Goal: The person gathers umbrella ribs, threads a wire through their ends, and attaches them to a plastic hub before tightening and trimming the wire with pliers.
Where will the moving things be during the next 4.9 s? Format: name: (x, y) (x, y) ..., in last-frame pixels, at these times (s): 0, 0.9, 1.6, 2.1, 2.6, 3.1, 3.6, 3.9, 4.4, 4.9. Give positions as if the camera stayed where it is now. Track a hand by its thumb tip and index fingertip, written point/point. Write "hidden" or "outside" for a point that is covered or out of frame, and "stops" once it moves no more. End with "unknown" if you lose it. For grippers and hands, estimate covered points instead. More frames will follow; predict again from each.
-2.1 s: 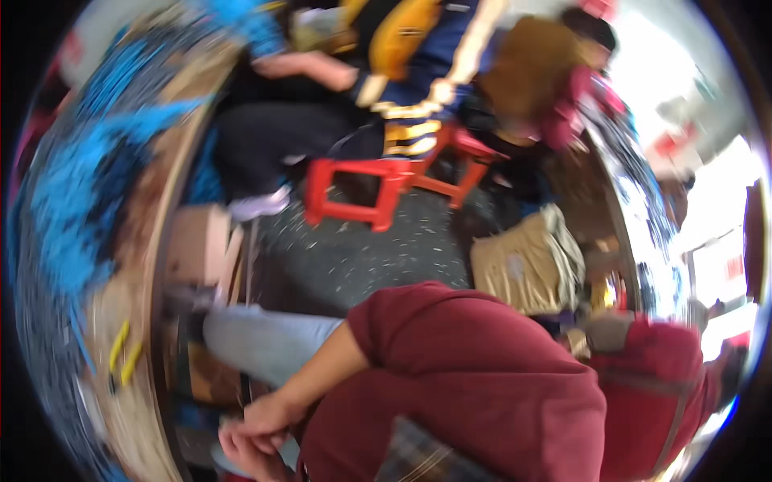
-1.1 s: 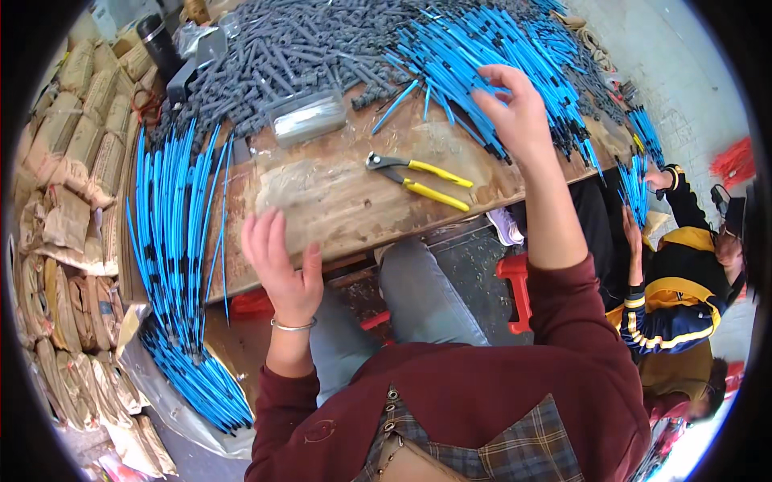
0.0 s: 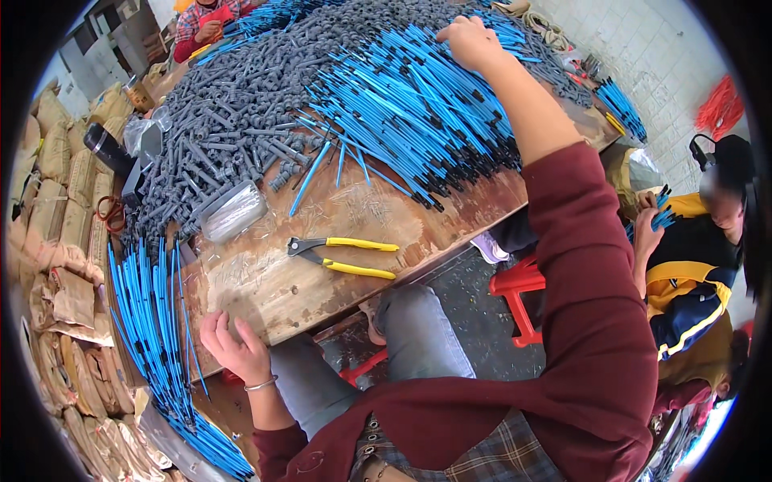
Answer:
bundle of blue umbrella ribs: hidden (284, 17) (294, 287) (286, 325) (294, 323) (304, 319) (316, 294) (314, 308) (300, 315) (300, 363)
blue umbrella rib with black joints: hidden hidden hidden hidden (527, 135) (553, 131) (337, 299) hidden hidden hidden
left hand: (237, 322)/(223, 314) (222, 314)/(217, 305) (253, 273)/(249, 250) (246, 312)/(251, 303) (243, 306)/(248, 299) (268, 307)/(273, 293) (288, 290)/(274, 270) (297, 294)/(289, 271) (284, 311)/(288, 293) (300, 358)/(302, 339)
right hand: (457, 45)/(445, 38) outside (312, 279)/(299, 262) (532, 98)/(531, 91) (522, 112)/(525, 114) (509, 131)/(514, 123) (338, 317)/(344, 294) (402, 216)/(402, 198) (325, 318)/(325, 309) (312, 354)/(316, 344)

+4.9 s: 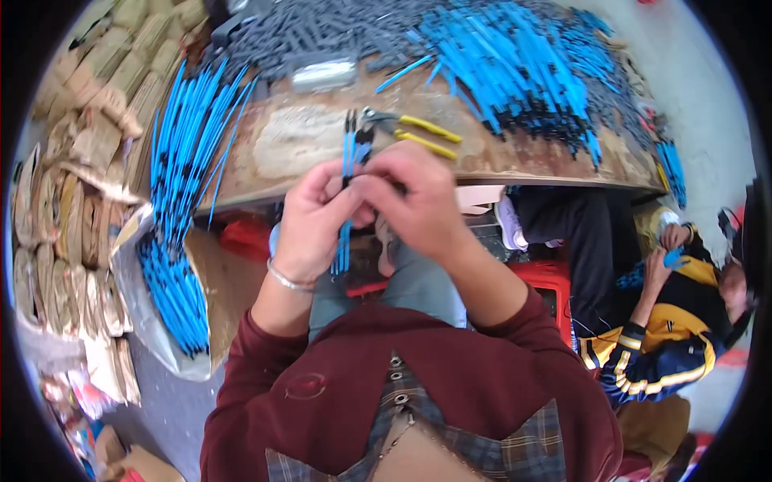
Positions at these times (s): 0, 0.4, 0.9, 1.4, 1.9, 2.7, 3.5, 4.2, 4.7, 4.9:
bundle of blue umbrella ribs: (349, 183) (343, 168) (321, 171) (315, 194) (305, 178) (277, 180) (293, 173) (308, 167) (297, 166) (289, 173)
blue umbrella rib with black joints: (404, 72) (404, 72) (404, 72) (404, 72) (408, 71) outside outside (340, 177) hidden hidden
left hand: (352, 178)/(360, 166) (331, 155)/(339, 148) (301, 169)/(299, 163) (288, 224)/(294, 224) (302, 174)/(309, 172) (268, 169)/(279, 157) unknown
right hand: (370, 172)/(377, 168) (364, 153)/(376, 152) (557, 56)/(562, 52) (460, 51)/(462, 48) (441, 67)/(442, 63) (419, 9)/(417, 0) outside (352, 183)/(347, 164) (477, 26)/(475, 26) (474, 18)/(471, 17)

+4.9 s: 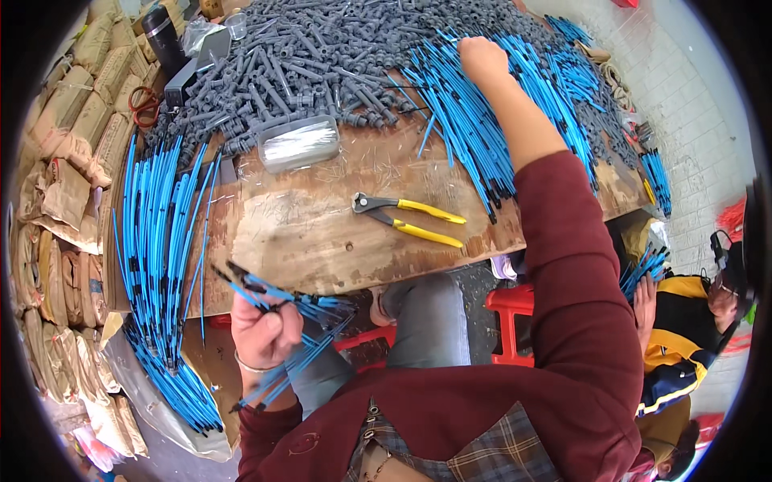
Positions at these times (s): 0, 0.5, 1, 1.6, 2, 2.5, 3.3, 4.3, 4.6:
bundle of blue umbrella ribs: (287, 311) (277, 300) (292, 288) (289, 298) (287, 307) (283, 305) (289, 310) (288, 306) (291, 294)
blue umbrella rib with black joints: (461, 43) (458, 27) (334, 279) hidden hidden hidden hidden hidden hidden
blue umbrella rib with black joints: hidden hidden hidden hidden hidden hidden hidden (540, 154) (323, 292)
left hand: (267, 328)/(266, 294) (257, 296)/(267, 277) (264, 268)/(271, 248) (280, 293)/(290, 278) (271, 293)/(279, 280) (265, 292)/(273, 281) (260, 304)/(271, 294) (261, 279)/(268, 266) (267, 277)/(277, 262)
right hand: (468, 54)/(464, 51) (475, 37)/(474, 33) (348, 296)/(358, 279) (452, 103)/(457, 99) (431, 122)/(433, 112) (421, 101)/(424, 96) (399, 150)/(400, 141) (505, 126)/(477, 141) (333, 302)/(340, 290)

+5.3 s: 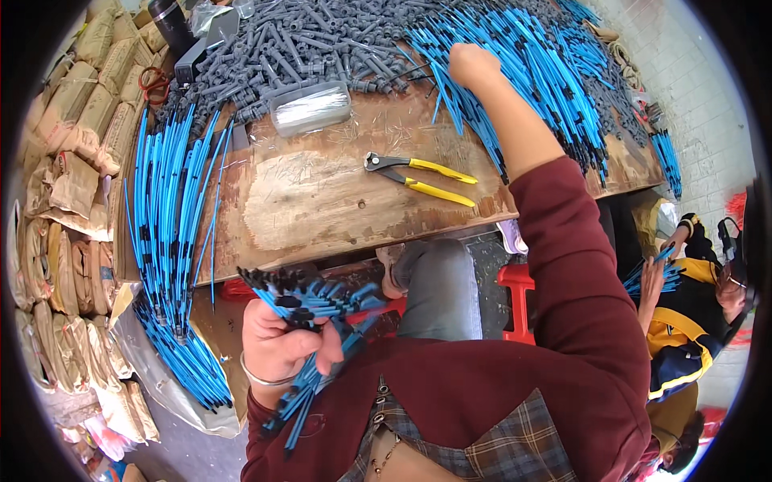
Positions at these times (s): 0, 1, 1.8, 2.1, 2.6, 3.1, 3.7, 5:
bundle of blue umbrella ribs: (308, 313) (302, 270) (299, 263) (308, 283) (356, 318) (357, 296) (350, 324) (323, 265)
blue umbrella rib with black joints: (449, 70) (452, 36) (322, 239) (340, 257) hidden hidden hidden hidden
left hand: (314, 325)/(315, 304) (297, 261)/(304, 245) (281, 243)/(288, 228) (282, 267)/(290, 249) (371, 311)/(370, 294) (363, 279)/(362, 261) (345, 275)/(347, 262) (329, 257)/(332, 240)
right hand: (455, 61)/(456, 61) outside (342, 222)/(325, 211) (351, 263)/(342, 254) (392, 298)/(378, 290) (375, 380)/(345, 372) (302, 288)/(281, 268) (350, 230)/(338, 224)

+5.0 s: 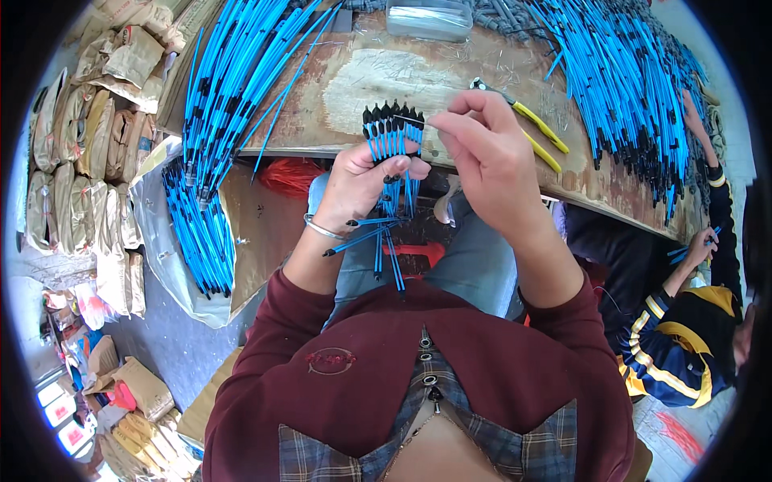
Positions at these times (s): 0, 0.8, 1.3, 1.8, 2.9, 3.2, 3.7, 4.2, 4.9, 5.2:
bundle of blue umbrella ribs: (394, 166) (394, 170) (393, 168) (391, 169) (393, 169) (392, 168) (392, 170) (389, 174) (391, 180) (395, 189)
thin metal wire: (414, 120) (422, 116) (423, 111) (422, 110) (406, 110) (405, 111) (397, 112) (381, 119) (389, 136) (379, 174)
left hand: (405, 160)/(414, 144) (406, 158)/(415, 146) (401, 152)/(412, 146) (400, 152)/(414, 144) (398, 153)/(414, 143) (398, 152)/(414, 142) (396, 156)/(415, 147) (396, 162)/(412, 153) (405, 176)/(415, 161) (410, 187)/(422, 168)
right hand: (449, 132)/(441, 119) (450, 131)/(437, 113) (467, 122)/(443, 104) (470, 129)/(443, 104) (449, 121)/(422, 103) (442, 117)/(419, 103) (436, 115)/(413, 104) (426, 123)/(402, 111) (436, 84)/(420, 48) (441, 6)/outside

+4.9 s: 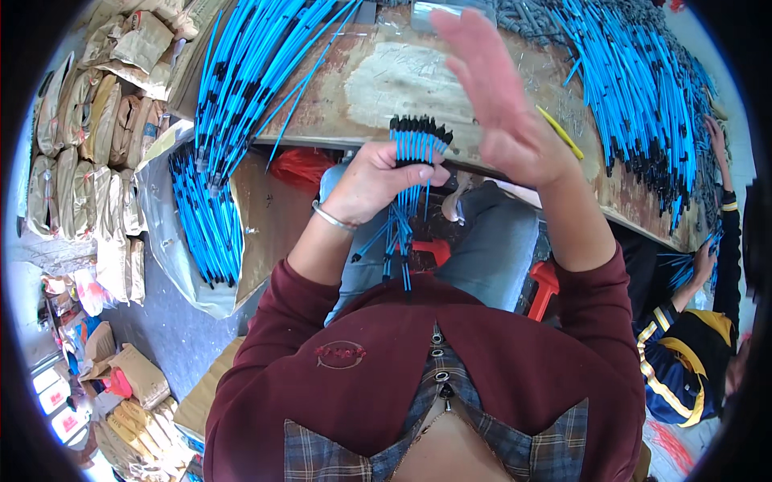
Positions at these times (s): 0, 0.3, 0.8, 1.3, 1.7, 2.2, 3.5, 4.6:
thin metal wire: (413, 130) (402, 168) (386, 166) (389, 155) (386, 156) (392, 161) (382, 153) (385, 159)
thin metal wire: hidden hidden hidden (476, 124) (474, 125) (470, 128) (455, 126) (450, 127)
left hand: (428, 171)/(438, 158) (433, 183)/(445, 165) (435, 191)/(447, 164) (430, 180)/(440, 160) (428, 180)/(438, 161) (434, 181)/(445, 165) (428, 177)/(439, 162) (427, 179)/(441, 164)
right hand: (475, 82)/(461, 45) (468, 5)/outside (489, 1)/(486, 1) (515, 151)/(500, 131) (516, 153)/(499, 130) (518, 143)/(494, 123) (500, 151)/(479, 125) (483, 146)/(471, 127)

